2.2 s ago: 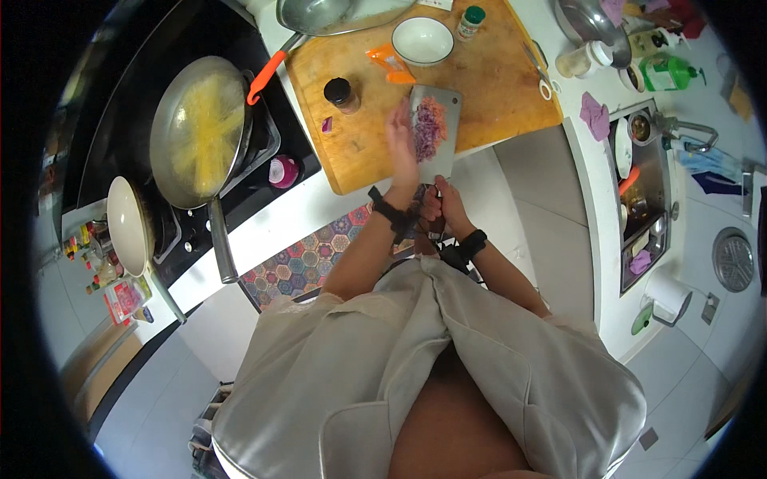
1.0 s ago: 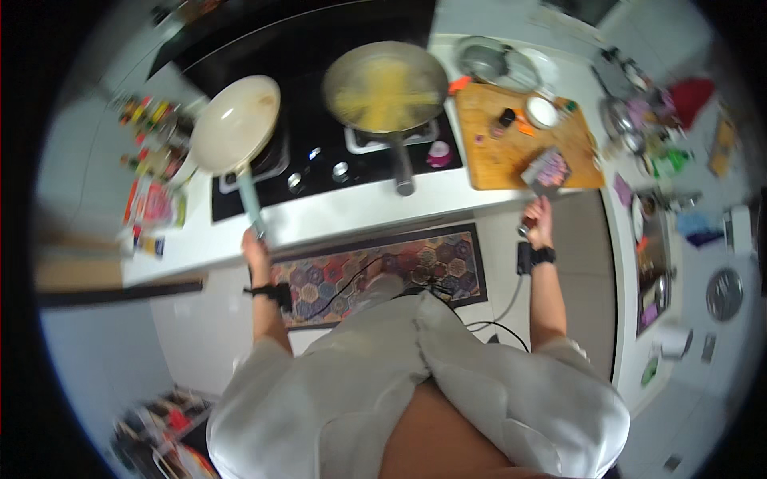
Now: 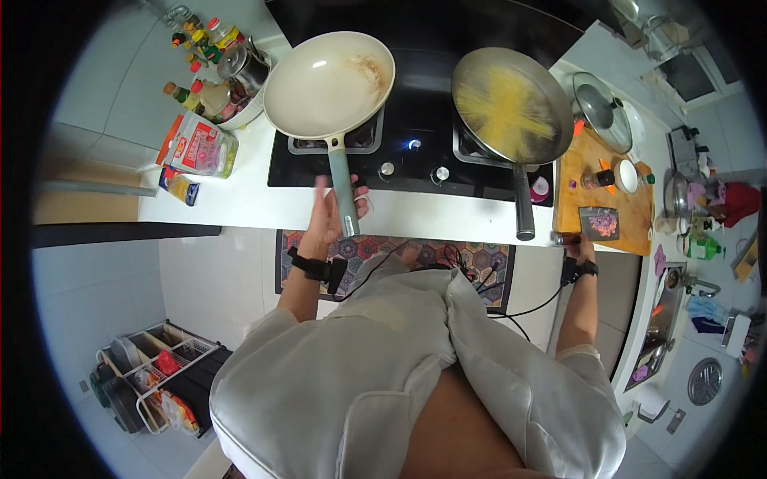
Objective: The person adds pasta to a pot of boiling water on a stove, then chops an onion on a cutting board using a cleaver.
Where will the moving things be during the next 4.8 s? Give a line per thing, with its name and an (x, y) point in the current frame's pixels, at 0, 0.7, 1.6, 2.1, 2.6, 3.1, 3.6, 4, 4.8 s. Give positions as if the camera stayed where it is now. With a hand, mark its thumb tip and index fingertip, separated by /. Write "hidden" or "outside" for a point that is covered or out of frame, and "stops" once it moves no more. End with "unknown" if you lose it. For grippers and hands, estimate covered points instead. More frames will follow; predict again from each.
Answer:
cleaver with wooden handle: (594, 225) (591, 208) stops
cream frying pan with pale blue handle: (330, 86) (347, 63) (624, 442) (592, 387) (688, 284) (539, 99) (525, 105) (528, 103) (544, 156)
left hand: (335, 168)/(354, 176) (374, 238)/(365, 225) (630, 358)/(634, 356) (566, 338)/(571, 333) (537, 303)/(540, 284) (470, 198)/(462, 196) (463, 199)/(452, 198) (463, 197)/(455, 194) (428, 300)/(435, 297)
right hand: (583, 229)/(572, 232) (584, 216)/(584, 217) (629, 374)/(633, 353) (585, 331)/(583, 329) (568, 272)/(556, 270) (459, 157)/(458, 159) (452, 160)/(452, 162) (455, 158)/(452, 162) (433, 274)/(441, 245)

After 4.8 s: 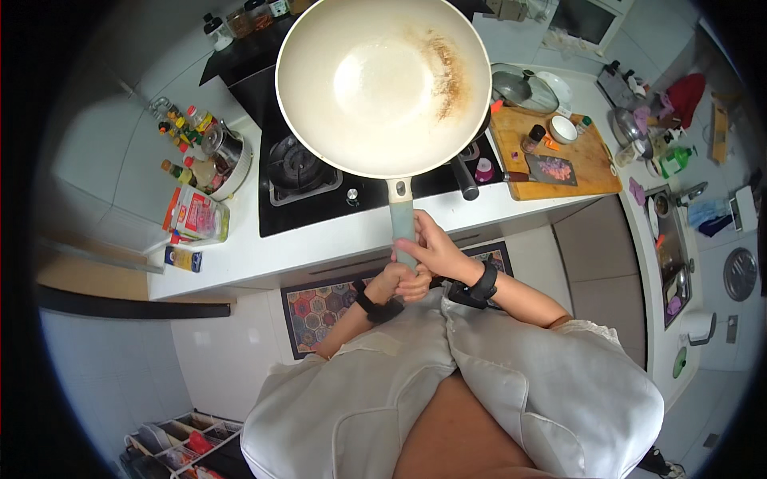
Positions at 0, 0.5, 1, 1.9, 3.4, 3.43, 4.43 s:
cream frying pan with pale blue handle: (383, 86) (339, 114) (278, 144) (286, 146) stops
left hand: (408, 278)/(413, 274) (376, 303)/(386, 294) (298, 255)/(303, 253) (296, 242)/(302, 239) (225, 274)/(223, 271) (227, 271)/(226, 268) (241, 253)/(238, 247)
right hand: (397, 243)/(398, 221) (371, 263)/(361, 245) (293, 232)/(289, 230) (366, 196)/(385, 187) (221, 252)/(206, 245) (204, 264)/(199, 253) (543, 165)/(547, 160)

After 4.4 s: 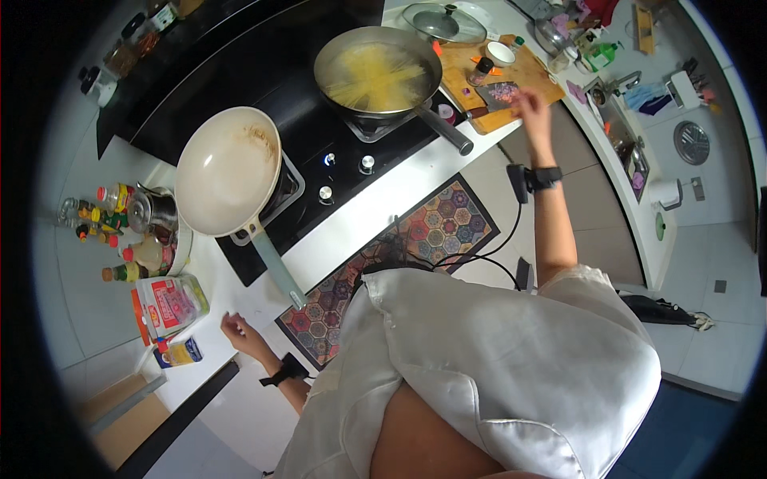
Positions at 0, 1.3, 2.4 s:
red onion half: (446, 115) (447, 79) (444, 78)
left hand: (235, 317)/(227, 313) (350, 287)/(349, 288) (362, 264)/(360, 262)
right hand: (515, 100)/(516, 94) (442, 81)/(440, 73) (465, 90)/(471, 89)

